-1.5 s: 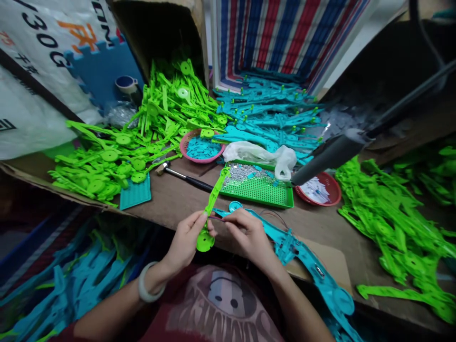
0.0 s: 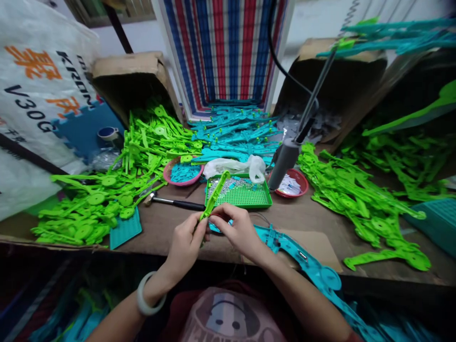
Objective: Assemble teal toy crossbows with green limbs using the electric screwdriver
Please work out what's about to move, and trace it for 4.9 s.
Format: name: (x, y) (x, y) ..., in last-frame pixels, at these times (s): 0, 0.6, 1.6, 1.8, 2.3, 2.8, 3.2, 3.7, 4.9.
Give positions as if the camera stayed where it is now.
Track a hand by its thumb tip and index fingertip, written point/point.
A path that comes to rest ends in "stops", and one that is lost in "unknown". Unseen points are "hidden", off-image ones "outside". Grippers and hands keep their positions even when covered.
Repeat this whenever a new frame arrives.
green plastic crossbow limb: (209, 208) (209, 207) (219, 203) (217, 201) (210, 199) (218, 207) (236, 229) (239, 220) (221, 216)
left hand: (206, 220)/(210, 222) (209, 209)/(218, 208) (222, 206)/(226, 210) (218, 207)/(219, 201) (211, 203)/(215, 200) (219, 211)/(222, 211) (238, 231)/(245, 219) (242, 223)/(248, 219) (233, 214)/(230, 209)
right hand: (210, 217)/(210, 220) (233, 212)/(231, 209) (238, 222)/(227, 211) (229, 210)/(223, 210) (212, 235)/(207, 223) (241, 222)/(235, 223) (252, 207)/(247, 211) (250, 210)/(252, 218) (259, 212)/(255, 214)

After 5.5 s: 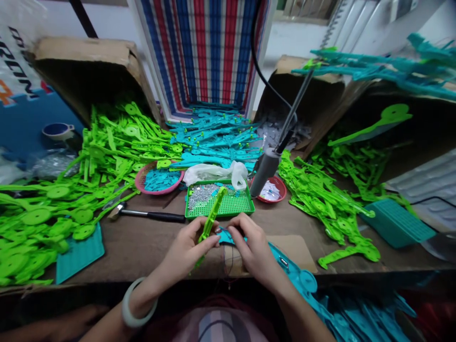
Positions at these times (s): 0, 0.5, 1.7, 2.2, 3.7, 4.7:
green plastic crossbow limb: (207, 228) (206, 226) (219, 229) (219, 231) (217, 230) (213, 230)
left hand: (221, 234)/(218, 226) (223, 228)/(220, 230) (226, 245)/(228, 232) (220, 237)/(225, 241) (223, 231)/(228, 232) (215, 233)/(220, 232)
right hand: (230, 227)/(230, 236) (228, 227)/(227, 232) (225, 234)/(228, 242) (225, 236)/(227, 244) (226, 218)/(221, 223) (223, 227)/(219, 225)

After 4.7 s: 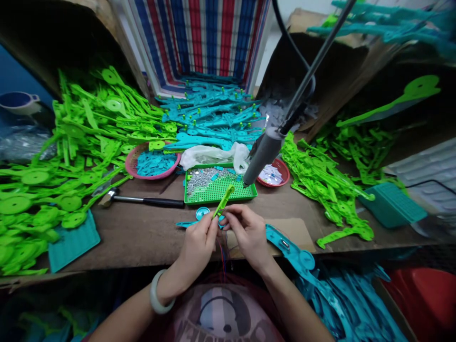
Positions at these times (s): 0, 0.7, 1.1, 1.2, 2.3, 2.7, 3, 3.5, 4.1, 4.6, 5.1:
green plastic crossbow limb: (215, 217) (217, 221) (218, 221) (217, 221) (218, 224) (223, 230) (223, 233) (219, 238) (201, 238) (201, 255) (203, 256)
teal crossbow body with wires: (256, 231) (256, 231) (256, 231) (256, 231) (256, 231) (256, 231) (256, 231) (256, 231) (259, 231) (272, 239) (276, 237)
left hand: (217, 220)/(222, 219) (217, 225)/(223, 218) (217, 227)/(223, 219) (217, 226)/(222, 218) (216, 229)/(220, 227) (222, 233)/(224, 247) (222, 235)/(226, 253) (221, 242)/(228, 248) (208, 241)/(209, 243) (213, 261)/(212, 264) (215, 261)/(210, 269)
right hand: (226, 214)/(222, 212) (227, 217)/(222, 218) (227, 220)/(231, 226) (226, 220)/(230, 224) (229, 223)/(222, 221) (231, 228)/(225, 226) (231, 230)/(226, 228) (221, 222)/(221, 214) (234, 229)/(231, 224) (202, 226)/(200, 225) (199, 229)/(203, 233)

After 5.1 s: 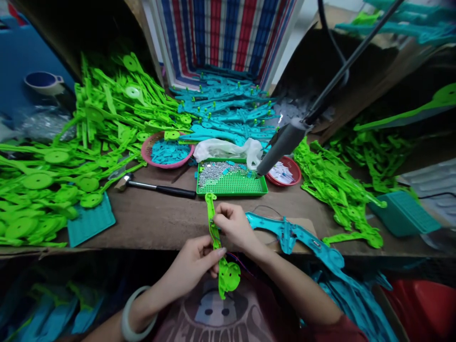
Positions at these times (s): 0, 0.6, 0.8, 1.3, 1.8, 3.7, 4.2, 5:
green plastic crossbow limb: (217, 244) (221, 236) (223, 239) (185, 208) (210, 203) (191, 220) (182, 217) (189, 212)
teal crossbow body with wires: (286, 233) (286, 233) (286, 233) (289, 236) (282, 227) (267, 226) (260, 224) (260, 223)
left hand: (228, 249)/(221, 258) (234, 241)/(226, 249) (235, 242)/(228, 247) (202, 211)/(199, 212) (224, 204)/(218, 209) (221, 235)/(228, 218) (190, 228)/(194, 212) (187, 219)/(196, 213)
right hand: (213, 218)/(217, 223) (214, 214)/(219, 220) (213, 213)/(218, 220) (236, 244)/(230, 223) (259, 221)/(256, 213) (328, 198)/(336, 193) (214, 234)/(207, 220) (172, 189)/(171, 188)

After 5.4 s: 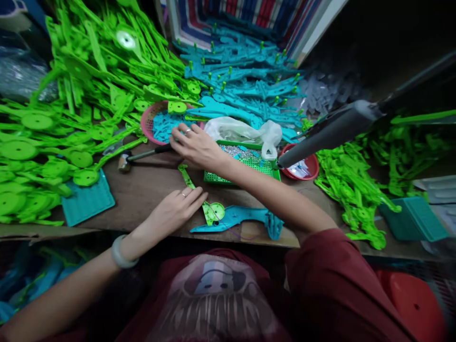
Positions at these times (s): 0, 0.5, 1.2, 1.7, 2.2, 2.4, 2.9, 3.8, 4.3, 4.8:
small hammer with black grip: (156, 150) (165, 158) stops
left hand: (191, 203)/(206, 195) (194, 199)/(204, 199) (197, 205)/(204, 210) (194, 203)/(201, 208) (196, 202)/(204, 204) (200, 206)/(206, 200) (193, 209)/(204, 205) (198, 205)/(203, 194) stops
right hand: (178, 146)/(173, 145) (233, 231)/(228, 221) (241, 232)/(231, 227) (242, 223)/(236, 221) (231, 216)/(226, 208) (212, 213)/(212, 214) (217, 211)/(216, 216) (218, 214)/(219, 218) stops

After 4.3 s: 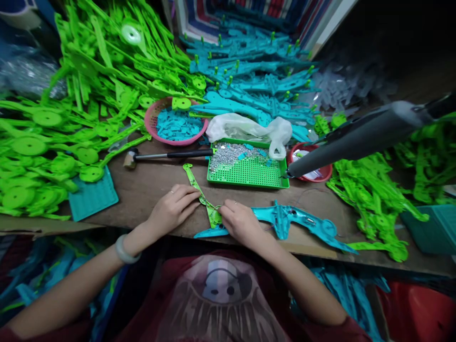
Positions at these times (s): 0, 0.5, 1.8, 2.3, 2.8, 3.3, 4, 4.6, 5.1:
green plastic crossbow limb: (202, 198) (202, 197) (203, 198) (204, 201) (206, 203) (209, 205) (209, 203) stops
left hand: (197, 203)/(202, 195) (197, 203)/(203, 194) (221, 223)/(219, 213) (222, 225)/(218, 223) (235, 225)/(228, 222) (242, 228)/(242, 217) (244, 228)/(244, 215) (244, 225)/(247, 224) (247, 225)/(250, 224)
right hand: (221, 214)/(221, 218) (220, 214)/(222, 218) (227, 213)/(227, 218) (236, 213)/(233, 218) (244, 217)/(234, 220) (246, 215)/(246, 218) (255, 218)/(248, 218) (261, 213)/(257, 218) (266, 215)/(258, 216)

